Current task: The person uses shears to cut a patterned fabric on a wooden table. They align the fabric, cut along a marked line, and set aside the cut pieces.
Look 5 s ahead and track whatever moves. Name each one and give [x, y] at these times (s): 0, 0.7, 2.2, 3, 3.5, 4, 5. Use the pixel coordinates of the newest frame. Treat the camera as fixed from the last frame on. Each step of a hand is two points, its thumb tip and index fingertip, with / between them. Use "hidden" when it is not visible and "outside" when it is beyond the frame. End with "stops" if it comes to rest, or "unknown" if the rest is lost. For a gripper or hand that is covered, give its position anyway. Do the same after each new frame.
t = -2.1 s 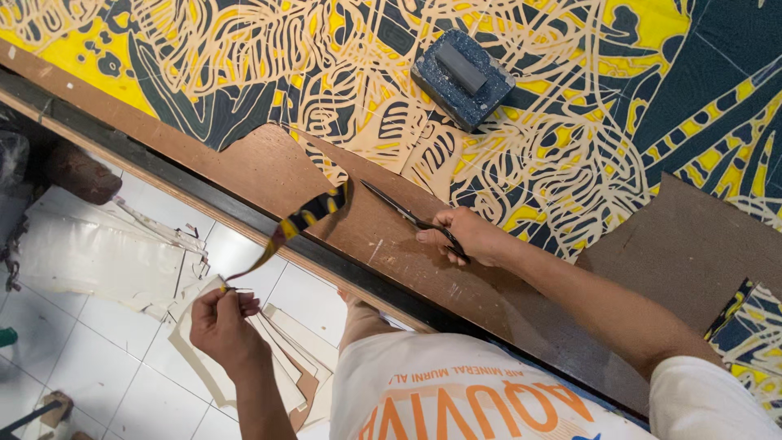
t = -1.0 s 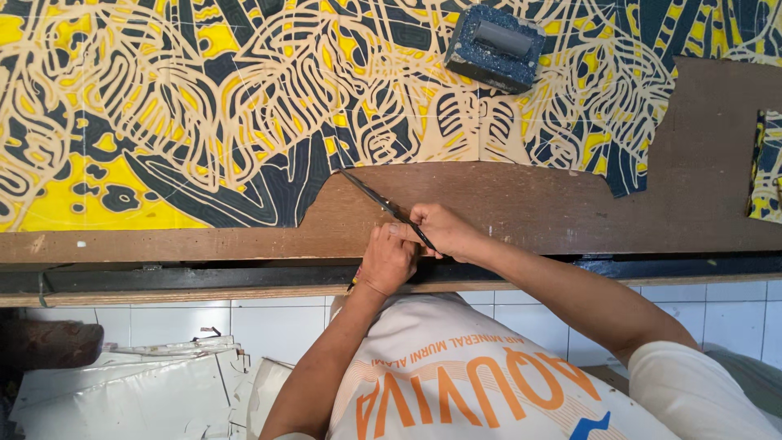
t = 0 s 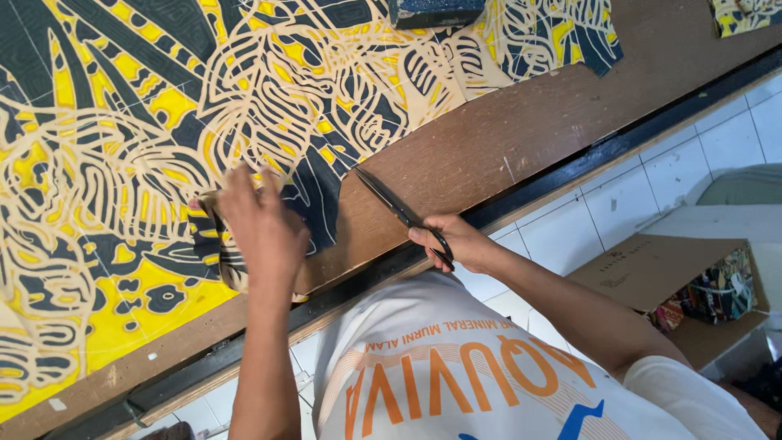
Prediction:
black metal shears: [407, 220] [384, 220] [368, 196] [515, 152] [590, 133] [555, 164] [551, 135]
left hand: [282, 208]/[261, 168] [349, 197]/[342, 176] [349, 208]/[344, 182] [306, 196]/[298, 169] [502, 130]/[506, 108] [527, 113]/[528, 85] [533, 117]/[540, 98]
right hand: [412, 231]/[426, 247] [384, 251]/[402, 253] [369, 222]/[383, 229] [506, 170]/[504, 184] [593, 146]/[586, 168] [561, 175]/[556, 194] [557, 155]/[553, 172]

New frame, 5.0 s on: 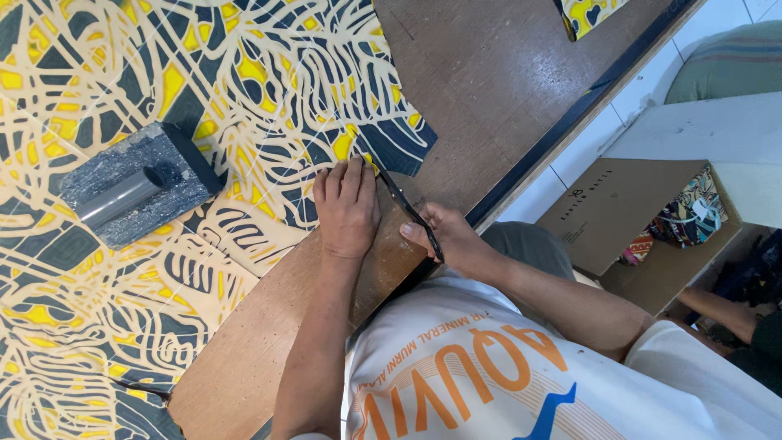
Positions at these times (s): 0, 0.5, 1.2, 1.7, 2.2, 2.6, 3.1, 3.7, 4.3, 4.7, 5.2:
black metal shears: [398, 198] [389, 178] [395, 169] [404, 117] [390, 41] [369, 26] [371, 25] [355, 42] [343, 59] [323, 81] [317, 79]
left hand: [369, 185]/[368, 163] [371, 192]/[371, 165] [377, 187]/[372, 159] [365, 167]/[345, 140] [355, 141]/[336, 118] [364, 143]/[339, 116] [363, 138]/[338, 112] [365, 134]/[339, 109] [367, 130]/[338, 105] [366, 128]/[338, 102] [352, 114]/[312, 97]
right hand: [405, 230]/[415, 236] [398, 210]/[413, 221] [403, 190]/[415, 204] [424, 129]/[441, 140] [419, 43]/[440, 28] [406, 18]/outside [412, 15]/outside [398, 31]/outside [384, 50]/[387, 17] [365, 75]/[369, 37] [352, 74]/[364, 34]

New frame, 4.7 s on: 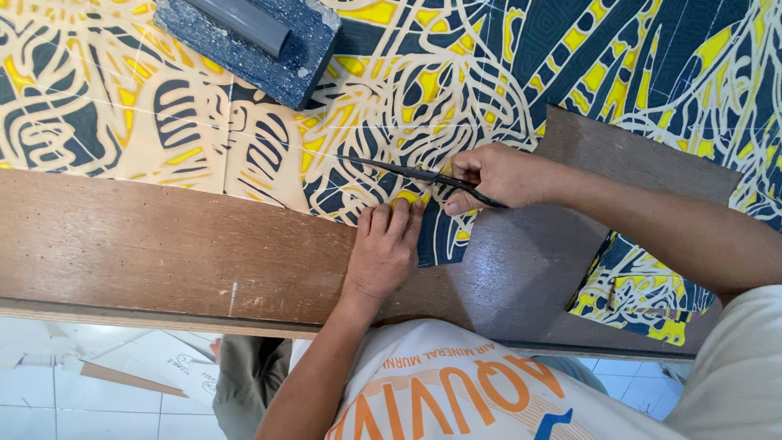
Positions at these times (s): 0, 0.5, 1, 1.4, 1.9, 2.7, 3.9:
black metal shears: [424, 176] [424, 174] [403, 166] [343, 151] [288, 131] [272, 126] [128, 83]
left hand: [409, 234]/[417, 200] [414, 216]/[408, 177] [415, 215]/[410, 173] [419, 215]/[415, 177] [425, 212]/[423, 165] [327, 180]/[299, 136] [350, 182]/[313, 127]
right hand: [451, 214]/[477, 195] [449, 208]/[480, 195] [421, 201]/[449, 186] [363, 184]/[400, 174] [307, 165]/[345, 158] [293, 163]/[338, 150] [151, 123]/[209, 115]

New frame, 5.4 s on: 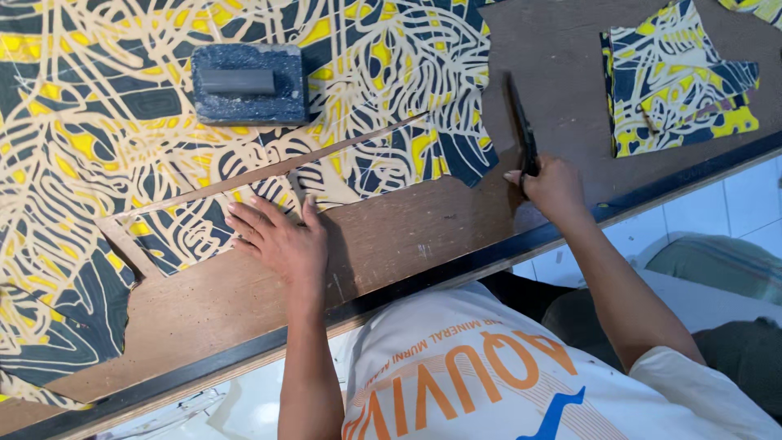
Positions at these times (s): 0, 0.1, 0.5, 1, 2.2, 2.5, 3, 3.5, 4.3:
black metal shears: [525, 132] [518, 133] [488, 158] [488, 158] [488, 158] [492, 149] [500, 145] [542, 81] [527, 54]
long patterned fabric panel: [287, 196] [284, 191] [313, 194] [516, 144] [694, 83] stops
left hand: [309, 201]/[251, 197] [303, 205]/[250, 198] [273, 226]/[265, 223] [557, 220]/[558, 187] [457, 179]/[448, 147] [459, 160]/[441, 139] [445, 164]/[442, 143] [476, 121]/[463, 93] [463, 107]/[455, 86]
right hand: [503, 174]/[529, 177] [500, 179]/[527, 174] [437, 238]/[443, 217] [542, 158]/[527, 159] [499, 206]/[507, 189] [497, 203]/[505, 181] [530, 187]/[528, 166] [573, 97]/[567, 91] [565, 66]/[561, 56]

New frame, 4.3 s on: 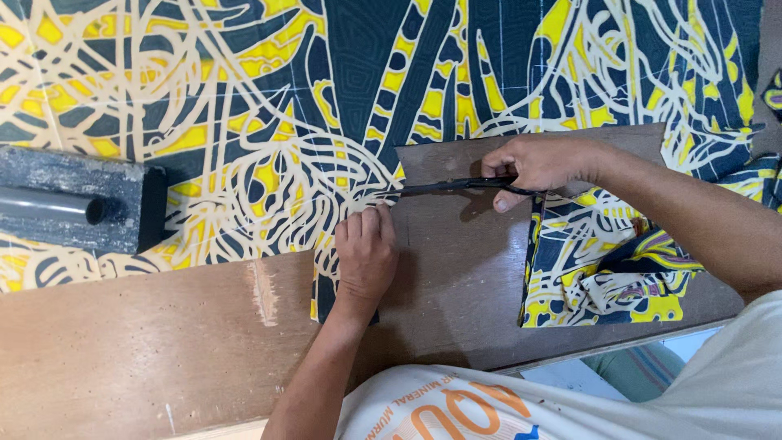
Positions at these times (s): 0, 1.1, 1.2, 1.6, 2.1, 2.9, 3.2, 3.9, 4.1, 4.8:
black metal shears: [464, 185] [440, 164] [438, 164] [427, 168] [432, 170] [432, 175] [430, 173] [404, 166] [401, 165] [364, 169]
blue speckled weight with handle: [76, 203] [76, 203] [76, 203] [97, 182] [26, 18] [81, 74] stops
left hand: [382, 225]/[378, 201] [350, 209]/[337, 191] [226, 188]/[165, 172] [123, 190]/[32, 150] [44, 0]/outside [385, 244]/[376, 223] [382, 247]/[379, 226] [391, 243]/[385, 219] [394, 239]/[389, 216] [397, 230]/[390, 211]
right hand: [495, 215]/[502, 192] [468, 187]/[490, 165] [462, 189]/[486, 166] [454, 193]/[477, 169] [454, 198]/[475, 173] [459, 203]/[479, 176] [457, 196]/[483, 173] [436, 191]/[454, 157] [430, 188]/[453, 159] [393, 193]/[410, 159]

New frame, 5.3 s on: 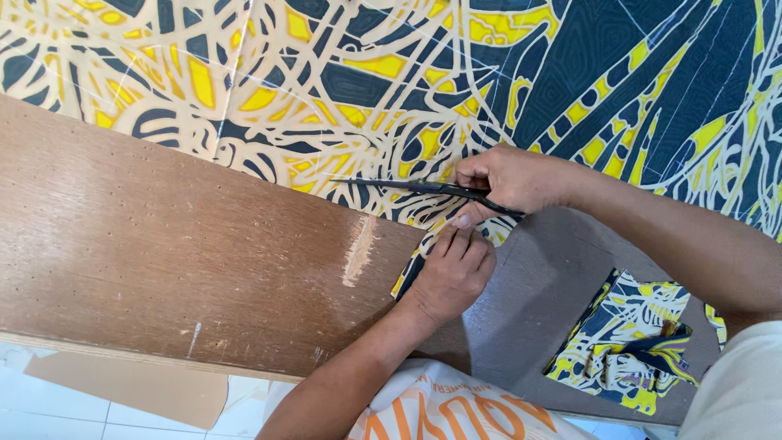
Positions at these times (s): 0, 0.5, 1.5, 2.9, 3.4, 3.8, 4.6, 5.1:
black metal shears: [428, 187] [375, 179] [455, 237] [325, 266] [325, 266] [325, 266] [291, 238] [284, 235]
left hand: [482, 262]/[484, 244] [488, 263]/[487, 242] [288, 222]/[293, 198] [230, 151]/[232, 143] [221, 188]/[226, 155] [228, 186]/[234, 151] [181, 185]/[177, 154] [184, 191]/[188, 160]
right hand: [460, 224]/[485, 203] [405, 218]/[433, 189] [444, 279]/[473, 273] [270, 170]/[276, 164] [321, 293]/[334, 274] [371, 320]/[368, 291] [305, 286]/[321, 284] [300, 278]/[325, 285]

